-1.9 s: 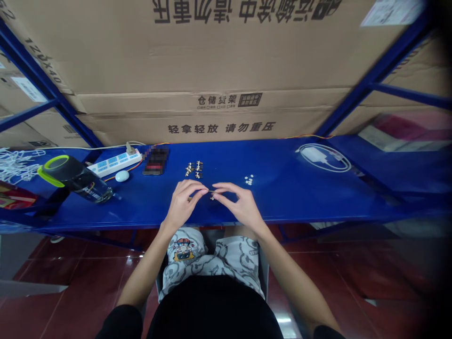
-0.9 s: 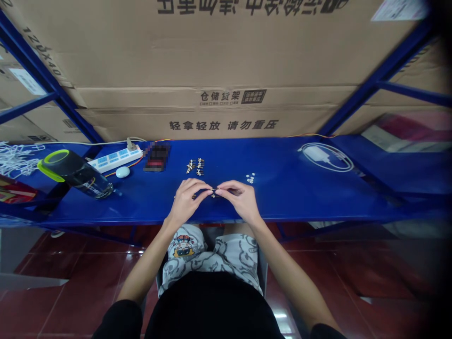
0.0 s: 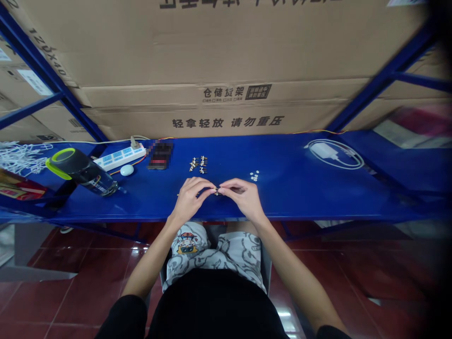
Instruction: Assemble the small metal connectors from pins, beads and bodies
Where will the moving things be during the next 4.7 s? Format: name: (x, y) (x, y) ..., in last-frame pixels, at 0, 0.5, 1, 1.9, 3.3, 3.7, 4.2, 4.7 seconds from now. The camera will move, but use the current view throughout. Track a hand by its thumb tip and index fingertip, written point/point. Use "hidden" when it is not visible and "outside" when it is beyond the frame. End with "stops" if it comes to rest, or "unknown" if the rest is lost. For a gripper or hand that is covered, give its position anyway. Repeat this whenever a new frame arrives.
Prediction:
right hand: (218, 190)/(220, 187) (220, 191)/(222, 186) (219, 191)/(221, 187) (218, 189)/(216, 189) (232, 186)/(221, 179) stops

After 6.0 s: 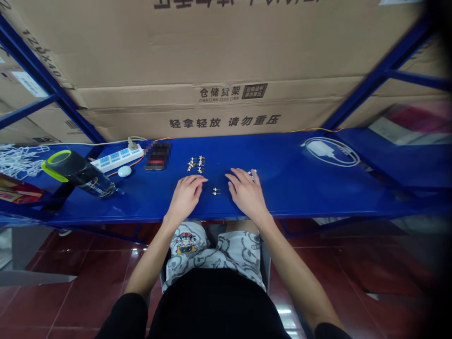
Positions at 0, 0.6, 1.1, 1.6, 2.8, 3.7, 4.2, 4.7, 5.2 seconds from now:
brass pin: hidden (194, 194) (194, 190) (195, 186) (214, 191) stops
small white bead: hidden hidden hidden (226, 180) (221, 185) (218, 190) stops
left hand: (201, 184)/(208, 181) (191, 193)/(193, 192) (193, 189)/(192, 191) (194, 183)/(196, 185) (215, 191)/(218, 189) (216, 194)/(217, 191) (213, 190)/(214, 187) stops
right hand: (232, 181)/(226, 174) (239, 180)/(240, 172) (230, 183)/(224, 176) (231, 181)/(226, 180) (225, 186)/(223, 188) (222, 193)/(216, 191) (224, 188)/(217, 186) (224, 191)/(217, 186) (222, 192)/(216, 192)

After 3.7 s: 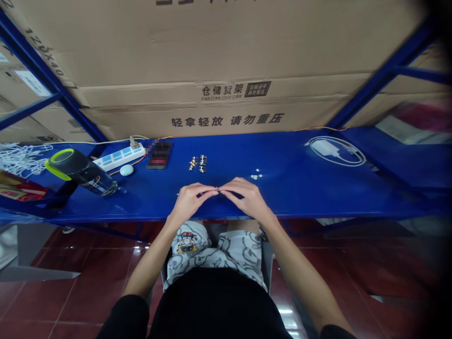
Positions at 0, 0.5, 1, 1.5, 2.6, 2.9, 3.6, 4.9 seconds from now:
left hand: (217, 194)/(218, 190) (214, 189)/(216, 186) (215, 190)/(216, 188) (215, 190)/(217, 188) (218, 192)/(219, 191) (219, 194)/(219, 193) (215, 190)/(217, 189) (207, 188)/(213, 183)
right hand: (224, 192)/(217, 191) (225, 188)/(219, 186) (225, 190)/(218, 186) (224, 192)/(217, 192) (226, 193)/(219, 191) (225, 194)/(216, 194) (223, 187)/(220, 188) (228, 186)/(221, 179)

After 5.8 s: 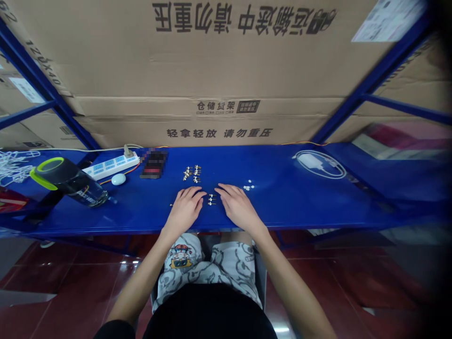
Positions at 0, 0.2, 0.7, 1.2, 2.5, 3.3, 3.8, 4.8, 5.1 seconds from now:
brass pin: hidden hidden hidden hidden hidden (188, 197) (209, 197) stops
small white bead: hidden hidden hidden hidden (249, 189) (228, 187) (212, 196) stops
left hand: (201, 198)/(208, 194) (201, 199)/(207, 194) (201, 198)/(208, 194) (201, 198)/(207, 193) (202, 198)/(207, 196) (185, 196)/(186, 197) (207, 196)/(209, 197) stops
right hand: (224, 197)/(214, 189) (225, 197)/(214, 189) (224, 197)/(214, 189) (224, 197)/(214, 189) (248, 186)/(246, 188) (231, 187)/(227, 188) (216, 198)/(212, 197) (215, 203)/(212, 200) (216, 204)/(213, 200)

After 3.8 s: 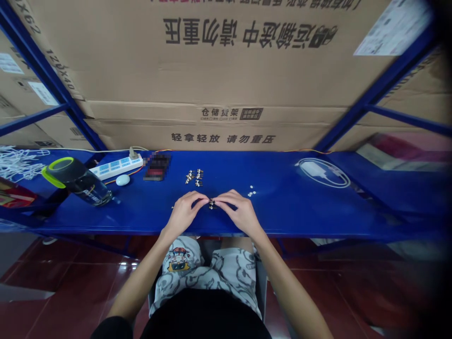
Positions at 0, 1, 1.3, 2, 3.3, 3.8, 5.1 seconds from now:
brass pin: (210, 201) (210, 202) (212, 202) (213, 205) (220, 195) (214, 196) (213, 196)
right hand: (218, 202)/(213, 201) (216, 208)/(213, 204) (217, 208)/(214, 204) (218, 208)/(215, 207) (226, 195)/(223, 196) (220, 196)/(217, 197) (227, 200)/(220, 192)

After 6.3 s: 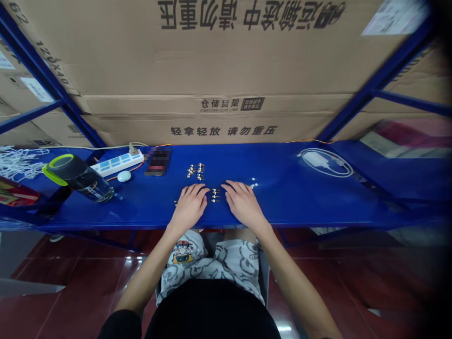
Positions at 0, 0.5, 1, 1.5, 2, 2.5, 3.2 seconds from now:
brass pin: hidden hidden hidden hidden hidden (181, 203) (201, 199)
small white bead: hidden hidden hidden hidden hidden (251, 187) (240, 189)
left hand: (204, 196)/(210, 190) (204, 196)/(210, 188) (193, 193)/(195, 179) (192, 192)/(194, 176) (191, 191)/(194, 178) (174, 196)/(177, 195) (200, 197)/(197, 202)
right hand: (227, 193)/(222, 185) (228, 192)/(222, 184) (202, 203)/(209, 183) (201, 178)/(207, 162) (215, 163)/(215, 150) (255, 187)/(252, 183) (242, 189)/(238, 189)

